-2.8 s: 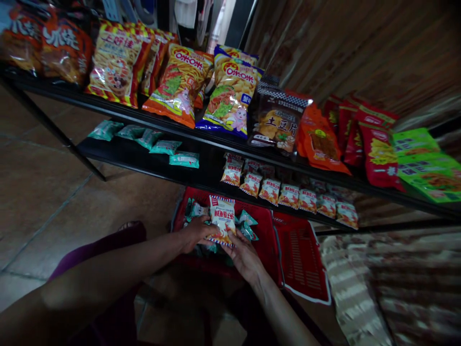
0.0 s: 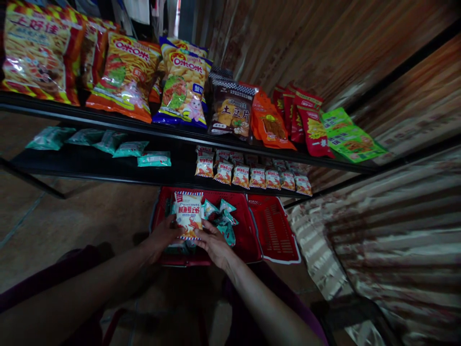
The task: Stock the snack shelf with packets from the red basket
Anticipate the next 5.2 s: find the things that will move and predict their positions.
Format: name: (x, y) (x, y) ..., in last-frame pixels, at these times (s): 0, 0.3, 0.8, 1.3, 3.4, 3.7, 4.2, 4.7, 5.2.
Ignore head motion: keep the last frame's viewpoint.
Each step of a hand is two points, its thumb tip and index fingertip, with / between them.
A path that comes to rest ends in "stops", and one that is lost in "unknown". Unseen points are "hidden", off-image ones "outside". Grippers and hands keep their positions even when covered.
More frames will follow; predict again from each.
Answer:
white and orange snack packet: (188, 215) (188, 211) (209, 209) (214, 208) (210, 201) (204, 197) (204, 192) (196, 172) (201, 176)
left hand: (191, 229)/(186, 220) (191, 225)/(186, 216) (199, 213)/(197, 206) (198, 179)/(194, 173) (201, 190)/(201, 194) (198, 188)/(201, 194) (204, 189)/(204, 189) (196, 178)/(195, 175) (201, 185)/(201, 178)
right hand: (194, 230)/(196, 221) (195, 227)/(196, 218) (214, 218)/(218, 212) (219, 218)/(220, 212) (213, 210)/(217, 207) (207, 206)/(211, 203) (206, 203)/(210, 201) (197, 184)/(201, 181) (205, 193)/(209, 187)

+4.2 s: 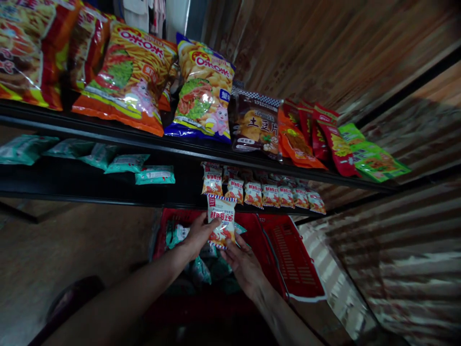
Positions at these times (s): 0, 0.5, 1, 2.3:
white and orange snack packet: (221, 221) (208, 194) (218, 202) (182, 253)
left hand: (223, 218)/(219, 216) (209, 201)/(206, 196) (220, 214)/(217, 204) (185, 271)/(178, 262)
right hand: (227, 239)/(228, 233) (211, 210)/(215, 206) (225, 225)/(228, 217) (208, 301)/(210, 282)

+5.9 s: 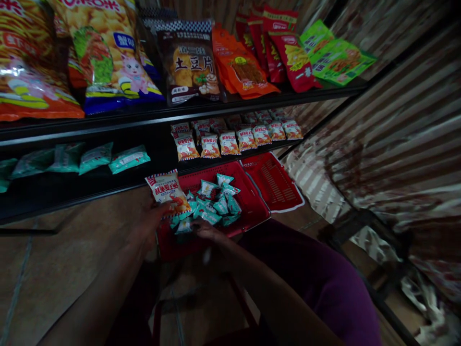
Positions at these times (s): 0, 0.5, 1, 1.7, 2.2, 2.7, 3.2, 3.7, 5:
white and orange snack packet: (169, 194) (159, 191) (184, 206) (198, 197) (209, 194) (202, 191) (194, 191) (194, 191) (181, 164)
left hand: (175, 203)/(173, 198) (165, 202)/(162, 197) (187, 214)/(180, 208) (203, 206)/(196, 201) (213, 204)/(203, 198) (206, 202)/(196, 195) (194, 199)/(191, 196) (194, 197)/(193, 193) (185, 172)/(182, 170)
right hand: (187, 228)/(186, 227) (200, 205)/(197, 205) (199, 213)/(201, 202) (210, 208)/(207, 199) (225, 200)/(218, 194) (212, 193)/(206, 193) (203, 194)/(198, 193) (205, 193)/(199, 191) (187, 166)/(186, 165)

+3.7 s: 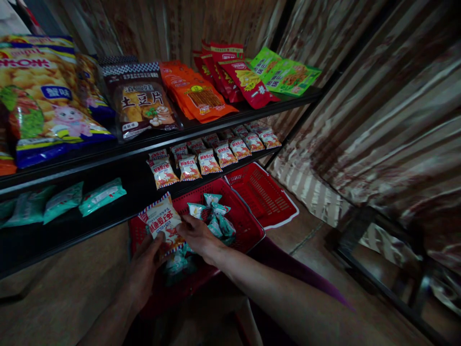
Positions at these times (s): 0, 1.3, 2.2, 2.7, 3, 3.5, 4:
white and orange snack packet: (165, 226) (150, 196) (161, 172) stops
left hand: (164, 234)/(165, 228) (154, 205)/(153, 202) (164, 179)/(162, 179) (164, 178)/(163, 177) (166, 178)/(163, 177) (166, 176)/(162, 174) (163, 174)/(161, 173)
right hand: (177, 227)/(172, 225) (156, 198)/(158, 195) (166, 180)/(168, 168) (166, 179)/(168, 171) (168, 179)/(169, 171) (168, 178)/(169, 163) (167, 178)/(168, 163)

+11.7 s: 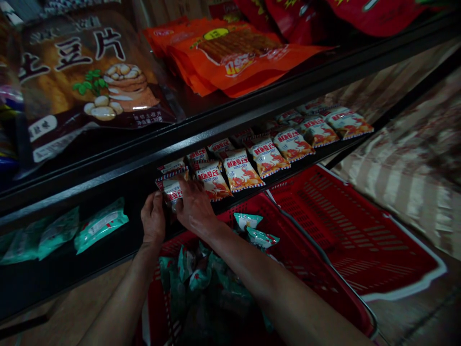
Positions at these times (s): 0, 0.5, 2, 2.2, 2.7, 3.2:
left hand: (160, 193)/(165, 195) (167, 198)/(164, 193) (172, 200)/(159, 190) stops
right hand: (180, 199)/(177, 175) (180, 199)/(178, 175) (208, 189)/(196, 187) (206, 191)/(195, 191) (177, 198)/(174, 179) (173, 197)/(173, 175)

